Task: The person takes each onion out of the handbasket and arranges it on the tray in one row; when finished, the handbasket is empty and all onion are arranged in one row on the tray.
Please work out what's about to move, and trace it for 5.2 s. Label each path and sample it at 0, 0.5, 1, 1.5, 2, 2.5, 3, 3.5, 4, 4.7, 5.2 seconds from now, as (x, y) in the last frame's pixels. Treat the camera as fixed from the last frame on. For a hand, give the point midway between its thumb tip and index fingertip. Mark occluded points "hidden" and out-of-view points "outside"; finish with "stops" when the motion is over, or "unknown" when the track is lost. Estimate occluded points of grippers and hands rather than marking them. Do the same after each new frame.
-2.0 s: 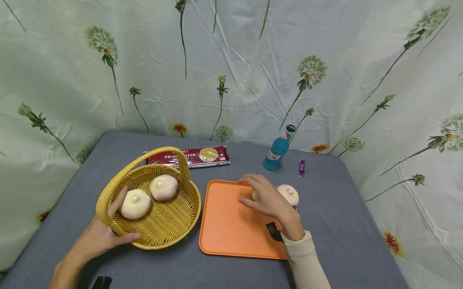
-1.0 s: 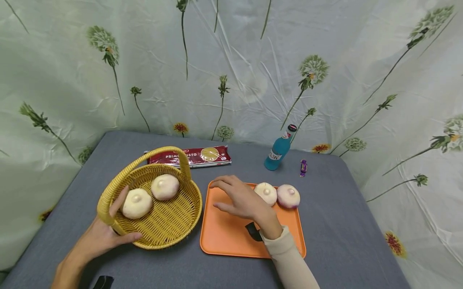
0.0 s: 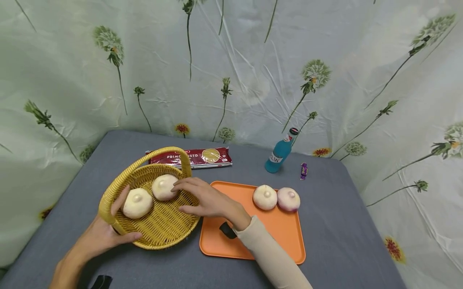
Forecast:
white and purple onion: (166, 187) (166, 187) (166, 187) (164, 189) (164, 190) (165, 190) (165, 191) (167, 195) (172, 199) (184, 195) (196, 192)
right hand: (171, 201) (157, 198) (156, 195) (157, 193) (158, 194) (159, 192) (161, 193) (163, 199) (167, 203) (180, 200) (194, 197)

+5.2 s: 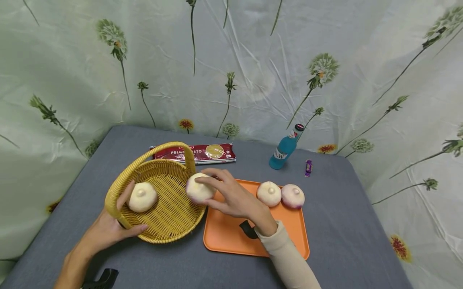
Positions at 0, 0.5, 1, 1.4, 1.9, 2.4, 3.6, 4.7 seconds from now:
white and purple onion: (200, 189) (212, 187) (224, 183) (230, 181) (239, 181) (244, 183) (246, 189) (246, 190)
right hand: (197, 193) (210, 191) (222, 186) (228, 183) (236, 182) (239, 184) (241, 190) (240, 191)

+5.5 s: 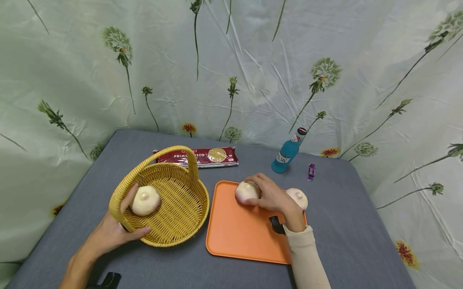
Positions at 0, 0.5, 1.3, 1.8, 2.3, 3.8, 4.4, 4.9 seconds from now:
right hand: (243, 193) (242, 191) (226, 191) (215, 195) (206, 196) (168, 200) (151, 200) (146, 198)

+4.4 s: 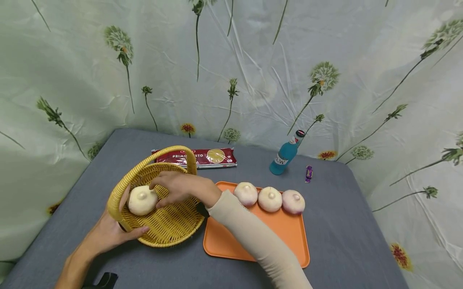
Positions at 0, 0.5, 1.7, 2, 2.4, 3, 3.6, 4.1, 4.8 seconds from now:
white onion: (143, 201) (143, 201) (142, 201) (145, 198) (150, 200) (158, 203) (169, 204) (179, 196) (200, 188)
right hand: (150, 200) (144, 198) (139, 200) (144, 196) (149, 198) (156, 200) (166, 203) (177, 196) (196, 190)

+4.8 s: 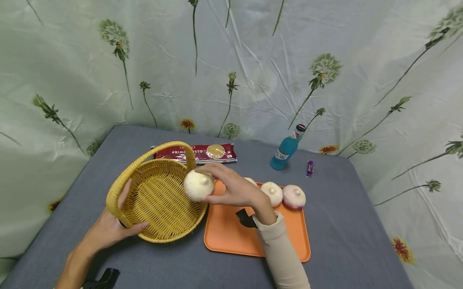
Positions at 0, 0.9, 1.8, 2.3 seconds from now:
white onion: (199, 185) (220, 178) (223, 181) (224, 183)
right hand: (196, 187) (218, 179) (220, 181) (220, 183)

